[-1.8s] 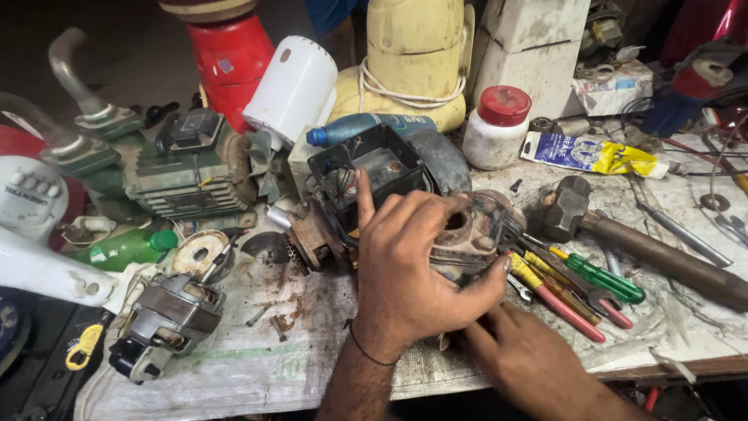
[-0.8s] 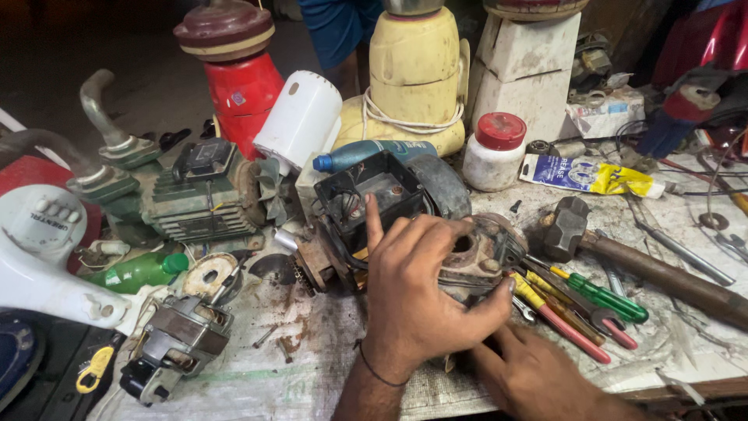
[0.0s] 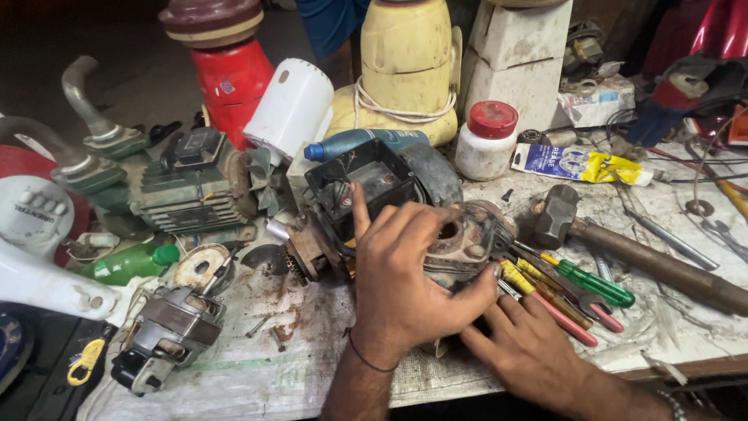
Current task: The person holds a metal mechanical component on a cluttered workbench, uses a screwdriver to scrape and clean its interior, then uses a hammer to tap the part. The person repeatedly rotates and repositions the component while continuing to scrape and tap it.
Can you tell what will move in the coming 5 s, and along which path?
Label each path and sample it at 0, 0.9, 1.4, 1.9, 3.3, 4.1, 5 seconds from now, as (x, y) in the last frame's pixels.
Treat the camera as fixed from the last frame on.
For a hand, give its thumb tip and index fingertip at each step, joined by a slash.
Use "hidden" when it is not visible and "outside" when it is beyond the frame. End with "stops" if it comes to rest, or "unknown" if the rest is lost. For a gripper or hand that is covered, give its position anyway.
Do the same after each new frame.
rusty metal pump casing: (460, 251) (474, 248) (485, 248) (485, 247) (462, 255) (453, 263) (457, 263)
left hand: (489, 271)/(455, 222) (508, 262)/(470, 215) (518, 262)/(481, 217) (517, 261)/(478, 218) (494, 275)/(458, 226) (479, 286)/(446, 229) (483, 285)/(452, 230)
right hand: (478, 346)/(453, 318) (475, 354)/(462, 344) (493, 342)/(468, 312) (490, 344)/(465, 314) (463, 327)/(457, 340) (472, 367)/(456, 354) (475, 356)/(451, 335)

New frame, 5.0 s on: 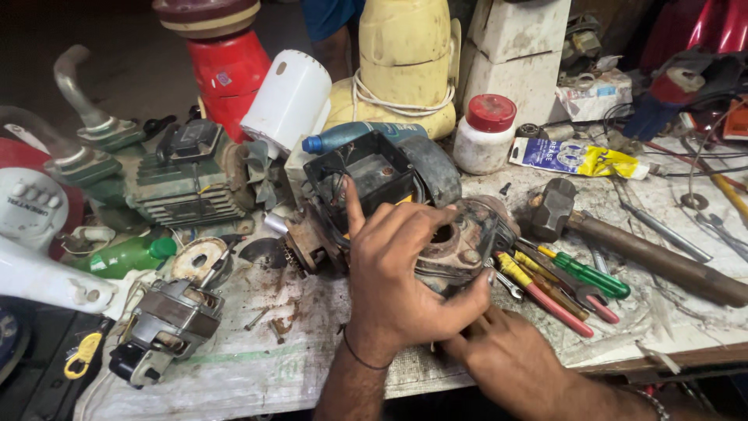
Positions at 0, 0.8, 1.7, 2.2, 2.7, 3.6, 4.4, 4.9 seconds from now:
rusty metal pump casing: (456, 255) (450, 260) (443, 260) (443, 262) (463, 244) (494, 233) (493, 229) (484, 236)
left hand: (481, 277)/(451, 222) (473, 280)/(445, 222) (461, 283)/(433, 224) (466, 285)/(436, 227) (492, 261)/(458, 214) (541, 224)/(505, 178) (546, 220)/(506, 173) (530, 275)/(456, 178)
right hand: (472, 348)/(449, 327) (473, 353)/(451, 336) (469, 348)/(451, 330) (473, 347)/(456, 336) (464, 349)/(456, 322) (489, 334)/(481, 317) (493, 329)/(478, 307) (478, 346)/(473, 317)

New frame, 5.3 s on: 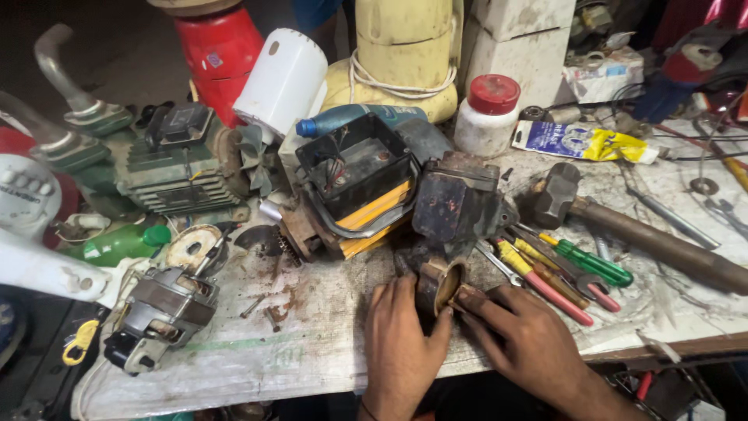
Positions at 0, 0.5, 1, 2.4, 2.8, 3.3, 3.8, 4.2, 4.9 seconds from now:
rusty metal pump casing: (453, 222) (454, 228) (455, 234) (452, 239) (438, 225) (444, 229) (446, 228) stops
folded reddish-brown sandpaper: (464, 304) (484, 297) (484, 283) (493, 263) (432, 249) (430, 248) (428, 253) (429, 254) hidden
left hand: (444, 308)/(413, 277) (422, 309)/(404, 265) (443, 278)/(420, 236) (453, 201)/(455, 204) (419, 174)/(424, 191) (432, 187)/(438, 198) (435, 188)/(442, 199) (436, 189)/(442, 201) (439, 192)/(446, 205)
right hand: (471, 327)/(466, 295) (485, 318)/(483, 283) (484, 303)/(480, 271) (486, 270)/(481, 264) (420, 256)/(417, 236) (448, 275)/(447, 251) (446, 282)/(440, 248) (456, 277)/(447, 244) (468, 281)/(444, 248)

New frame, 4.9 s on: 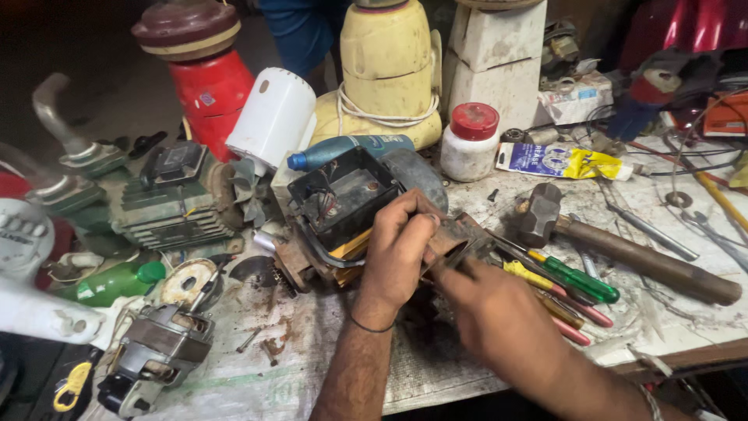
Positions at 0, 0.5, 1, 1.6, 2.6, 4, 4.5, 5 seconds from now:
rusty metal pump casing: (443, 251) (440, 256) (441, 255) (446, 254) (449, 256) (441, 259) (443, 260) (446, 275)
folded reddish-brown sandpaper: hidden hidden hidden (455, 289) (440, 283) (501, 287) (511, 290) (558, 290)
left hand: (429, 216)/(437, 228) (417, 208)/(440, 224) (418, 205)/(439, 222) (434, 207)/(442, 228) (439, 212)/(442, 231) (426, 210)/(444, 213) (428, 235)/(442, 215) (447, 213)/(451, 222)
right hand: (462, 302)/(437, 270) (470, 313)/(442, 270) (467, 310)/(442, 272) (455, 302)/(434, 270) (477, 309)/(450, 264) (513, 289)/(491, 263) (509, 309)/(503, 280) (547, 304)/(547, 277)

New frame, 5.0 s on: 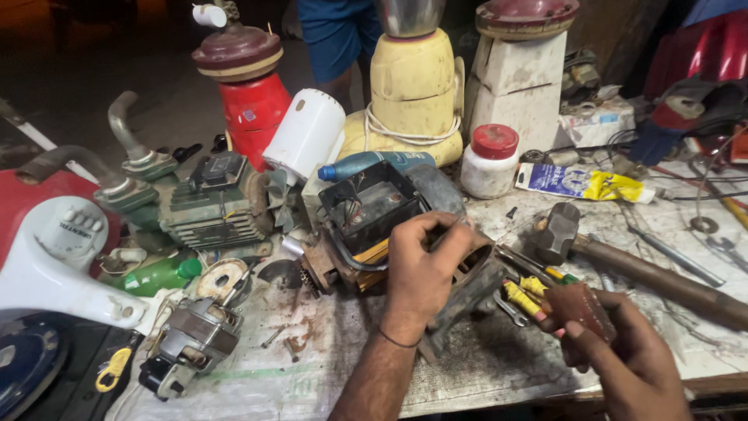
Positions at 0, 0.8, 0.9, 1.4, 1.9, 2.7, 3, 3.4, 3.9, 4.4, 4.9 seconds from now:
rusty metal pump casing: (463, 287) (453, 306) (455, 306) (457, 302) (458, 304) (474, 292) (473, 292) (471, 294) (472, 296) (473, 293) (477, 292)
folded reddish-brown sandpaper: (577, 311) (486, 296) (487, 293) (504, 301) (505, 304) (537, 280) (533, 286) (535, 294) (548, 337) (550, 286) (529, 250)
left hand: (465, 226)/(470, 236) (482, 207)/(473, 227) (480, 202)/(470, 228) (486, 196)/(477, 222) (487, 196)/(479, 225) (501, 181)/(490, 212) (499, 182)/(488, 214) (498, 181)/(489, 211) (498, 182)/(489, 212) (506, 186)/(519, 207) (534, 183)/(526, 209)
right hand: (565, 324)/(566, 298) (530, 321)/(492, 267) (527, 320)/(496, 272) (493, 313)/(478, 278) (516, 321)/(487, 278) (552, 269)/(533, 258) (544, 278)/(532, 247) (550, 291)/(536, 278) (552, 365)/(575, 362) (534, 305)/(548, 267) (531, 277)/(517, 249)

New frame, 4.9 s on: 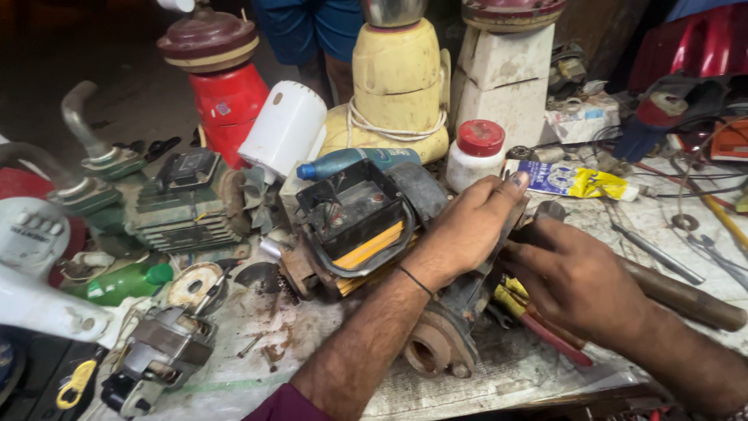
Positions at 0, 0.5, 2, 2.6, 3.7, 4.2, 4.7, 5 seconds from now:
rusty metal pump casing: (463, 292) (457, 288) (459, 297) (461, 300) (461, 307) (453, 302) (446, 308) (438, 310)
folded reddish-brown sandpaper: (514, 249) (507, 237) hidden hidden (528, 275) (563, 301) (546, 300) (545, 303)
left hand: (520, 181)/(512, 208) (505, 176)/(512, 196) (500, 182)/(497, 196) (508, 185)/(498, 204) (508, 194)/(503, 207) (496, 188)/(498, 198) (487, 194)/(485, 197) (471, 204)/(483, 217)
right hand: (517, 277)/(503, 248) (512, 278)/(495, 237) (517, 278)/(509, 259) (526, 271)/(514, 251) (511, 284)/(501, 274) (559, 308)/(551, 285) (574, 286)/(553, 315) (575, 288)/(535, 305)

